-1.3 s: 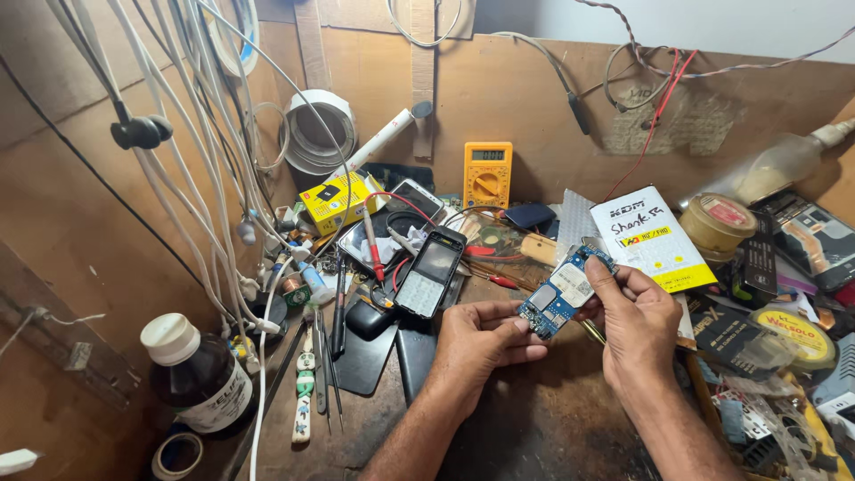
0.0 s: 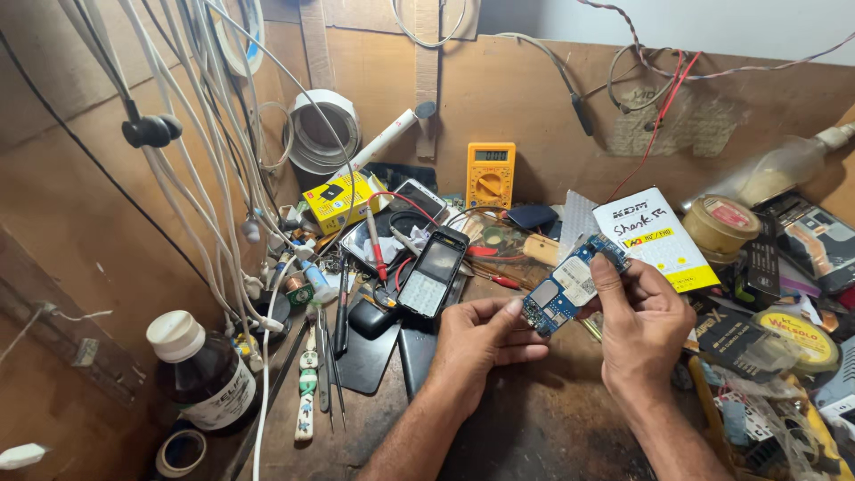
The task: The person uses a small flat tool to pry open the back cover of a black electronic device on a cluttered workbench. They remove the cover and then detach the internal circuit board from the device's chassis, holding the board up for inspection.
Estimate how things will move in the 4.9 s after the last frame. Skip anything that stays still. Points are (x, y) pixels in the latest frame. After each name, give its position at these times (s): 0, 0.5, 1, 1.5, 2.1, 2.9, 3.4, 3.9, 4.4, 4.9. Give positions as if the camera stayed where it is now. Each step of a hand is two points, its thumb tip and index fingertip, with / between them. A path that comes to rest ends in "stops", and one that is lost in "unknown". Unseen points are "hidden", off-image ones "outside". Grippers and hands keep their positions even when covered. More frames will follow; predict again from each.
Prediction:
blue phone circuit board: (574, 285) (566, 282) (566, 285) (529, 322) (528, 323) (544, 322) (541, 324) (541, 319) (523, 300) (516, 288)
left hand: (516, 300)/(528, 308) (513, 294)/(523, 304) (520, 296)/(524, 300) (518, 299)/(518, 293) (517, 304)/(514, 293) (520, 287)/(552, 305) (525, 298)/(548, 297) (525, 296)/(538, 283) (503, 276)/(524, 278) (495, 268)/(522, 266)
right hand: (599, 263)/(597, 271) (586, 268)/(590, 280) (596, 262)/(593, 267) (544, 289)/(535, 289) (542, 288)/(534, 299) (566, 279)/(550, 287) (564, 283)/(549, 282) (570, 278)/(549, 275) (574, 275)/(553, 278) (569, 279)/(547, 284)

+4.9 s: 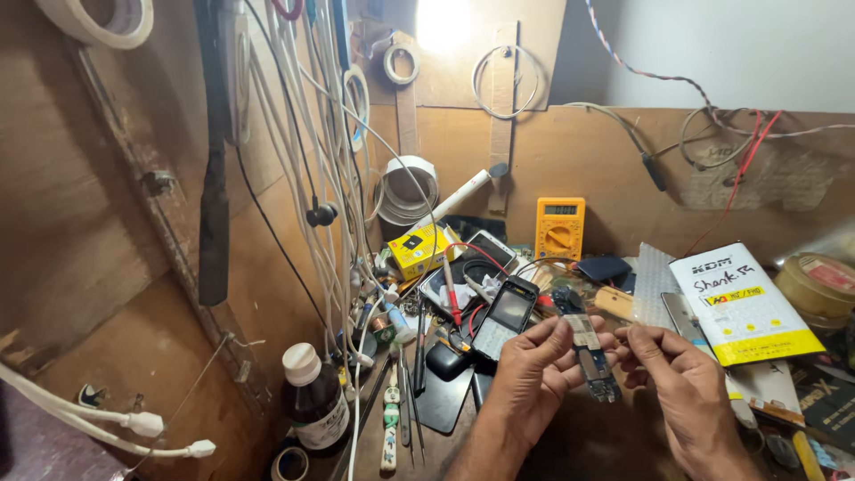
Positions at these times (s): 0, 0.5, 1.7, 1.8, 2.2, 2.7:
blue phone circuit board: (585, 341) (560, 306) (497, 253) (504, 253) (545, 257) (571, 259)
white charging cable: (357, 398) (357, 398) (377, 378) (376, 382) (442, 397) (554, 423)
left hand: (564, 320)/(591, 320) (525, 286)/(568, 282) (454, 231)/(507, 231) (458, 232)/(514, 231) (500, 233)/(549, 226) (532, 237)/(570, 234)
right hand: (640, 335)/(617, 338) (620, 330)/(609, 335) (385, 303)/(394, 312) (388, 302)/(395, 316) (464, 299)/(457, 305) (581, 327)/(571, 336)

